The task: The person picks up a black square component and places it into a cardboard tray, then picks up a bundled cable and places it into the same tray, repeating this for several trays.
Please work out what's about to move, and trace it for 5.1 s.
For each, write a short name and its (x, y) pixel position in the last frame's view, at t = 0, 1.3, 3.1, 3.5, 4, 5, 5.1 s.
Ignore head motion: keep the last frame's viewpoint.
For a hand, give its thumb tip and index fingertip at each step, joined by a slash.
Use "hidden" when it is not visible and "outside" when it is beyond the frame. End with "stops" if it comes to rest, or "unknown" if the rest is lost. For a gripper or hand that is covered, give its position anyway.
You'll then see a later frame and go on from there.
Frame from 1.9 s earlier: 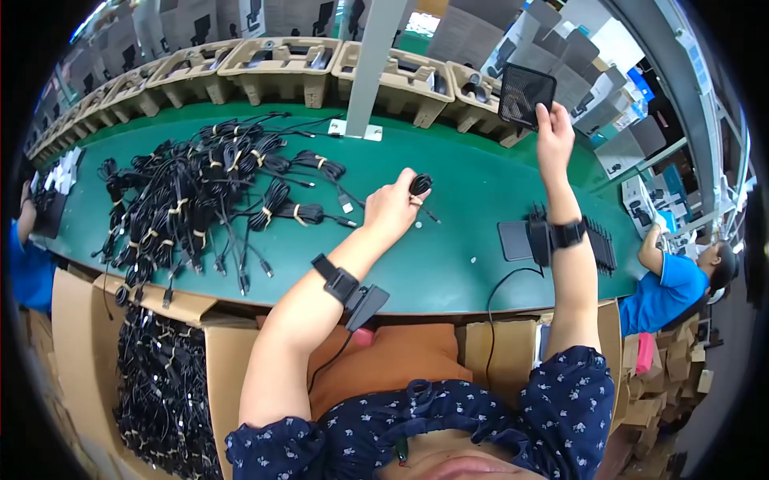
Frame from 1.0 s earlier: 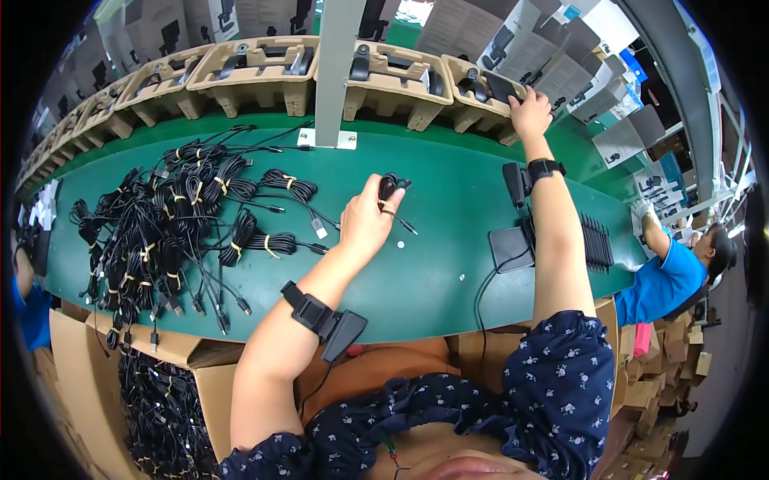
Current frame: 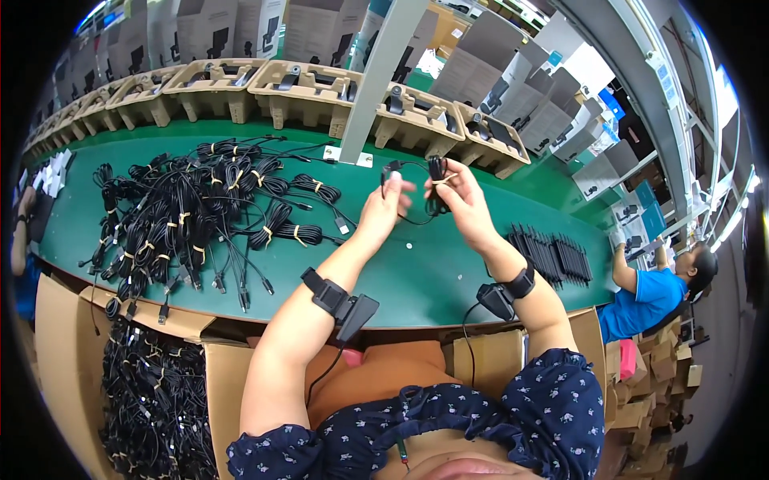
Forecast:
bundled black cable: (436, 182) (497, 122) (500, 135) (503, 141) (503, 141) hidden hidden
black square component: (498, 250) (498, 250) (498, 250) (498, 250) (483, 236) (475, 116) (461, 121)
left hand: (399, 174)/(412, 191) (398, 224)/(398, 209) (388, 213)/(386, 207) (384, 212)/(383, 206) (379, 213)/(380, 207) (387, 218)/(390, 214) (386, 215)/(388, 211)
right hand: (439, 188)/(438, 161) (502, 119)/(510, 115) (493, 143)/(499, 134) (499, 228)/(504, 213) (465, 240)/(465, 219) (479, 111)/(478, 114) (468, 118)/(477, 115)

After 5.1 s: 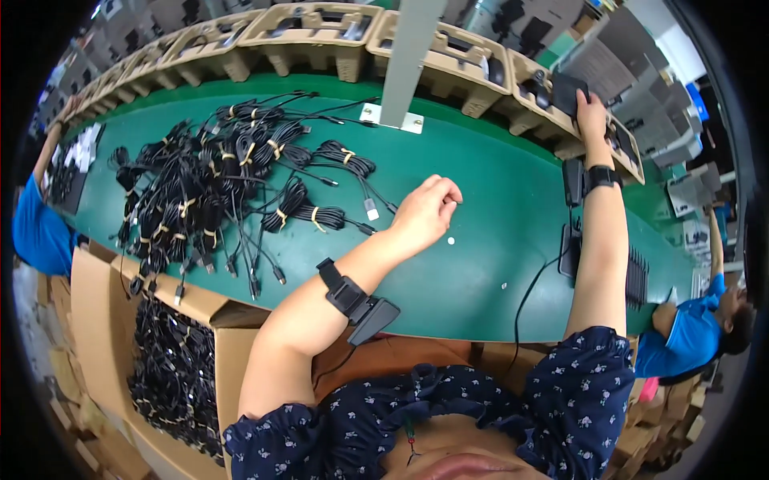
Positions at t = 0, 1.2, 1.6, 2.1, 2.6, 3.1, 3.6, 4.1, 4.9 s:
black square component: (568, 95) (604, 135) stops
bundled black cable: (345, 157) (423, 116) (479, 153) (488, 201) (483, 229) (581, 105) (585, 93) (572, 102) (575, 108)
left hand: (453, 204)/(455, 200) (476, 211)/(479, 201) (460, 178)/(449, 141) (486, 191)/(493, 216) (482, 201)/(480, 232) (470, 200)/(468, 212) (468, 202)/(468, 213) (464, 203)/(463, 213) (459, 207)/(459, 214)
right hand: (577, 93)/(588, 91) (446, 125)/(449, 104) (499, 169)/(501, 148) (497, 187)/(501, 160) (486, 232)/(478, 203) (579, 112)/(585, 101) (596, 88)/(602, 82) (578, 101)/(579, 95) (563, 96)/(566, 94)

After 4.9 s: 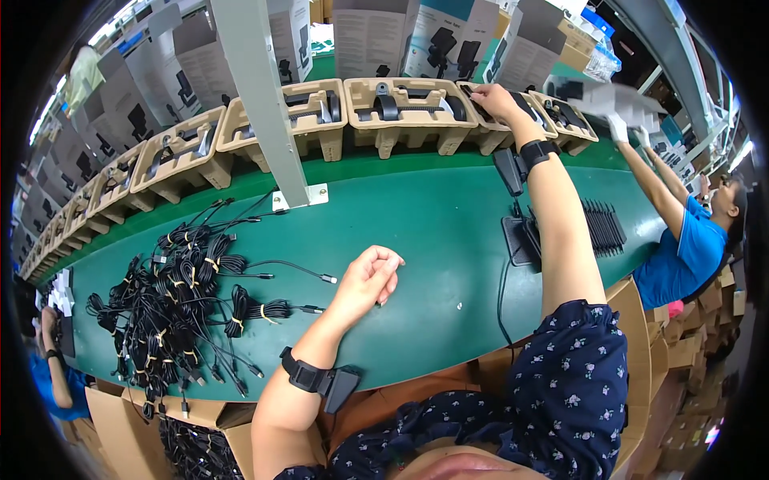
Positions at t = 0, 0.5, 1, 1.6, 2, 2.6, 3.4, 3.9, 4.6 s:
bundled black cable: (481, 102) (488, 106) (496, 110) (498, 119) (498, 119) (498, 119) (498, 119) hidden hidden
black square component: hidden hidden hidden (499, 222) (496, 225) (476, 160) (445, 105) (467, 105) (467, 105)
right hand: (468, 95)/(470, 91) (472, 95)/(473, 95) (489, 119)/(490, 111) (502, 229)/(504, 193) (508, 259)/(489, 207) (487, 141)/(486, 135) (445, 94)/(443, 85) (328, 189)/(312, 182) (265, 317)/(249, 306)

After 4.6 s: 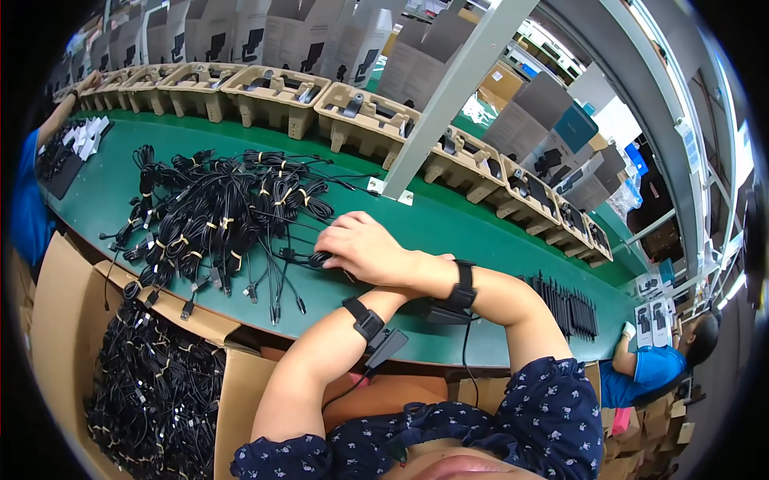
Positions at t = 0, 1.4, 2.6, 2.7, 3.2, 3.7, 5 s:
bundled black cable: (322, 256) (464, 253) (537, 182) (533, 182) (520, 171) (530, 178) (551, 202)
left hand: (455, 290)/(460, 277) (447, 246)/(453, 246) (438, 263)/(439, 257) (438, 261)/(438, 257) unknown
right hand: (333, 267)/(326, 251) (460, 268)/(462, 247) (537, 181)/(539, 181) (534, 180)/(534, 180) (517, 167)/(523, 172) (525, 175)/(532, 177) (486, 293)/(503, 273)

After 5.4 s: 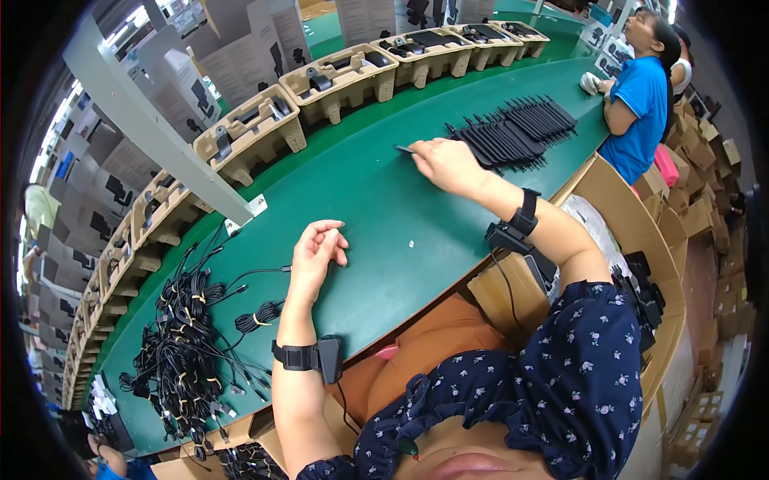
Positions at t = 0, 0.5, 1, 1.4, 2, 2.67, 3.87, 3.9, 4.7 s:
black square component: (410, 151) (300, 214) (341, 40) (378, 38) (381, 53) stops
bundled black cable: (257, 317) (257, 317) (257, 317) (257, 317) (257, 317) (238, 309) (305, 230) (308, 230) (340, 73)
left hand: (335, 231)/(340, 224) (308, 219)/(323, 210) (330, 225)/(330, 212) (335, 225)/(336, 212) (347, 222)/(347, 211) (351, 216)/(355, 206) (323, 223)/(346, 224) (330, 226)/(349, 231) (320, 231)/(331, 227)
right hand: (416, 161)/(415, 153) (327, 227)/(313, 188) (355, 38)/(361, 36) (379, 34)/(390, 33) (308, 110)/(304, 98) (248, 298)/(246, 291) (314, 197)/(302, 181) (314, 200)/(297, 180) (357, 73)/(362, 72)

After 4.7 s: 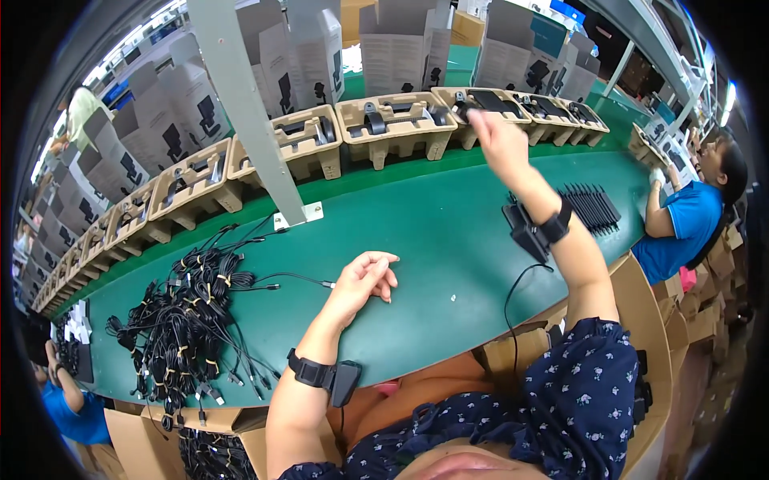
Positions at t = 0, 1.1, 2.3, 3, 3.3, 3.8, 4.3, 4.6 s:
bundled black cable: (466, 110) (446, 97) (476, 109) stops
stack of black square components: hidden hidden (523, 218) (430, 229) (421, 233) stops
black square component: (508, 215) (508, 215) (508, 215) (508, 215) (508, 215) (484, 208) (482, 208) (496, 170)
left hand: (385, 261)/(396, 261) (372, 268)/(382, 265) (370, 258)/(377, 257) (369, 256)/(375, 255) (374, 255)/(379, 254) (373, 256)/(377, 252) (366, 257)/(372, 253) (367, 261)/(372, 256)
right hand: (471, 117)/(473, 117) (450, 97)/(458, 90) (530, 192)/(536, 182) (426, 239)/(423, 209) (441, 208)/(442, 189) (477, 238)/(470, 198) (469, 235)/(469, 197) (500, 174)/(499, 167)

